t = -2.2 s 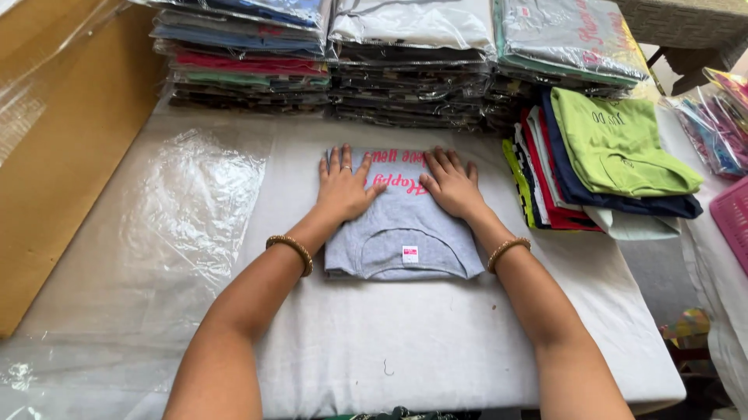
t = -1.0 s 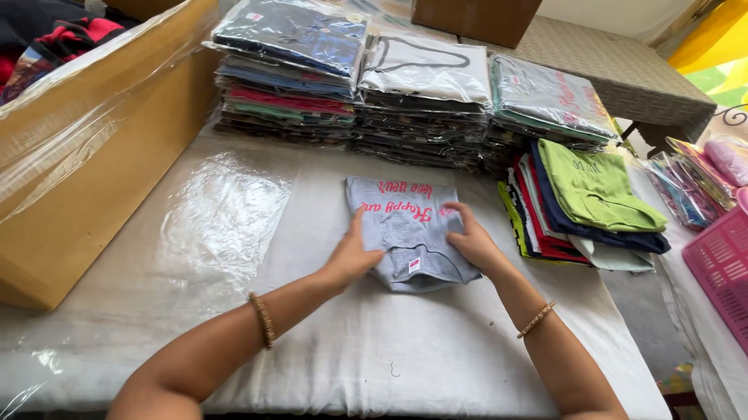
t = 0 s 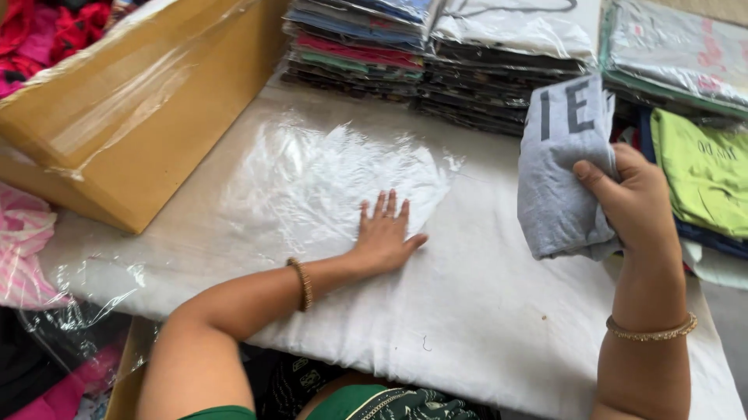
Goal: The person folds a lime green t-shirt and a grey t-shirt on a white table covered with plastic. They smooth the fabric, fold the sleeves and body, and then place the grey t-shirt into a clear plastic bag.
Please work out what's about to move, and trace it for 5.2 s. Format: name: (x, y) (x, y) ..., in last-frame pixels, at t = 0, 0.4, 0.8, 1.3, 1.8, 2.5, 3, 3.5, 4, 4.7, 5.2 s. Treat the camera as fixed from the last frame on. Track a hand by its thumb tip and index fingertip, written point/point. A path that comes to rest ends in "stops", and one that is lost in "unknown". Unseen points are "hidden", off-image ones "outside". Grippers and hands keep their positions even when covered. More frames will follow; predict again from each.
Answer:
grey t-shirt with pink lettering: (568, 169) (635, 173) (599, 169) (548, 183) (538, 290) (470, 245) (452, 209) (431, 230) (432, 244) (437, 229) (439, 220)
clear plastic bag: (356, 192) (424, 217) (424, 192) (420, 190) (420, 180) (443, 190) (451, 203) (424, 214) (413, 217) (417, 223) (418, 219)
left hand: (425, 234)/(406, 198) (409, 288)/(438, 266) (442, 252)/(454, 227) (444, 231)/(471, 219) (447, 224)/(455, 216) (510, 266)/(565, 231) (530, 277)/(580, 253) (521, 294)/(561, 261) (512, 302)/(549, 264) (528, 327)/(546, 273) (539, 345)/(549, 277)
right hand: (581, 167)/(580, 164) (643, 185)/(651, 172) (608, 191)/(617, 172) (593, 241)/(595, 227) (555, 291)/(541, 281) (498, 262)/(497, 251) (493, 232)/(492, 215) (491, 237)/(473, 229) (493, 232)/(483, 227) (431, 214)/(425, 184) (428, 216)/(426, 184)

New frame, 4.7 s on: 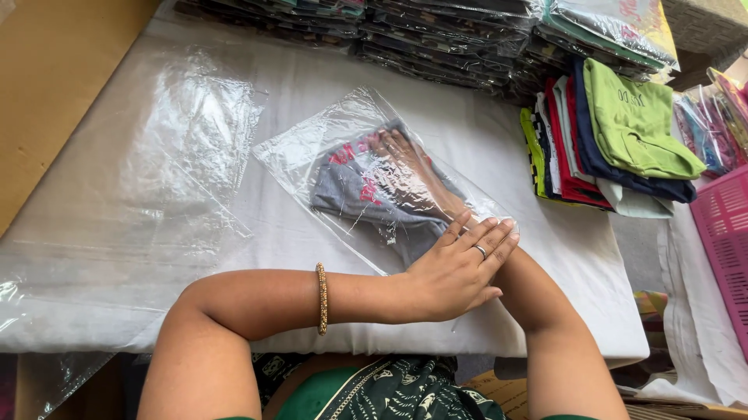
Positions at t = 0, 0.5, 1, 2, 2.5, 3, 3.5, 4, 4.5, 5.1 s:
grey t-shirt with pink lettering: (386, 190) (384, 179) (379, 166) (380, 166) (380, 176) (383, 177) (389, 174) (394, 174) (388, 172) (384, 170)
clear plastic bag: (380, 192) (379, 188) (392, 184) (404, 199) (400, 205) (406, 206) (414, 202) (416, 202) (410, 204) (407, 202)
left hand: (495, 288)/(512, 234) (505, 303)/(512, 237) (510, 310)/(527, 249) (296, 145)/(284, 116) (285, 146)/(279, 141) (299, 150)/(289, 139) (298, 143)/(290, 137) (287, 133)/(287, 135) (264, 127)/(262, 130) (271, 130)/(272, 131)
right hand: (379, 175)/(371, 141) (373, 175)/(370, 140) (360, 177)/(341, 146) (389, 260)/(366, 215) (380, 281)/(353, 247) (437, 225)/(446, 182) (386, 210)/(370, 176) (325, 177)/(310, 169) (318, 180)/(293, 159) (315, 171)/(286, 146)

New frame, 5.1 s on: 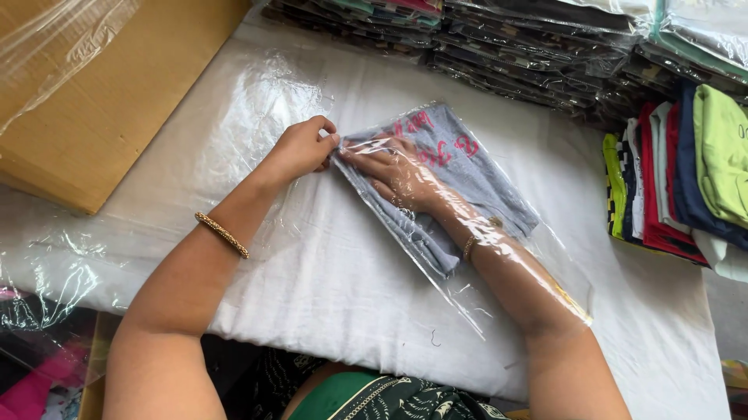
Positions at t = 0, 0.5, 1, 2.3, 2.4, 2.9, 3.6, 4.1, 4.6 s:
grey t-shirt with pink lettering: (438, 184) (436, 183) (438, 183) (430, 189) (428, 187) (422, 191) (423, 189) stops
left hand: (336, 134)/(336, 134) (333, 121)/(338, 123) (330, 130)/(333, 125) (341, 145)/(351, 127) stops
right hand: (370, 177)/(347, 151) (357, 178)/(341, 151) (351, 180)/(336, 155) (443, 305)/(416, 274) (444, 310)/(417, 277) (483, 264)/(503, 221) (444, 202)/(448, 165) (411, 168)/(408, 147) (400, 146)/(401, 114)

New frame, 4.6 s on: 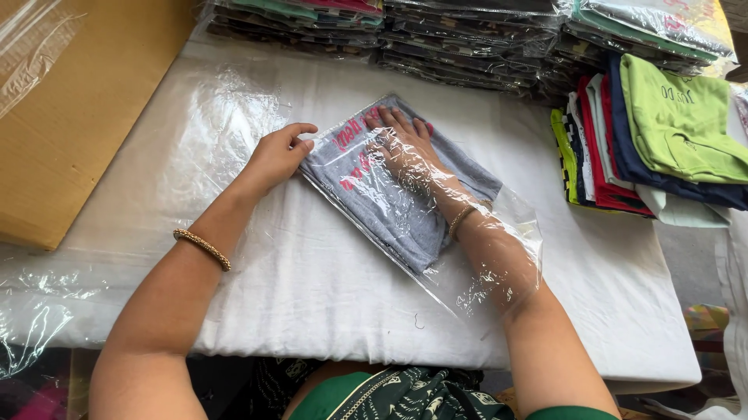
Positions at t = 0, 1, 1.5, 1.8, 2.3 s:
left hand: (310, 145)/(315, 131) (307, 151)/(316, 135) (336, 151)/(340, 129) (415, 184)/(422, 162) (423, 190)/(430, 160)
right hand: (369, 145)/(366, 115) (389, 211)/(379, 182) (421, 283)/(401, 235) (418, 291)/(395, 252) (430, 300)/(400, 273)

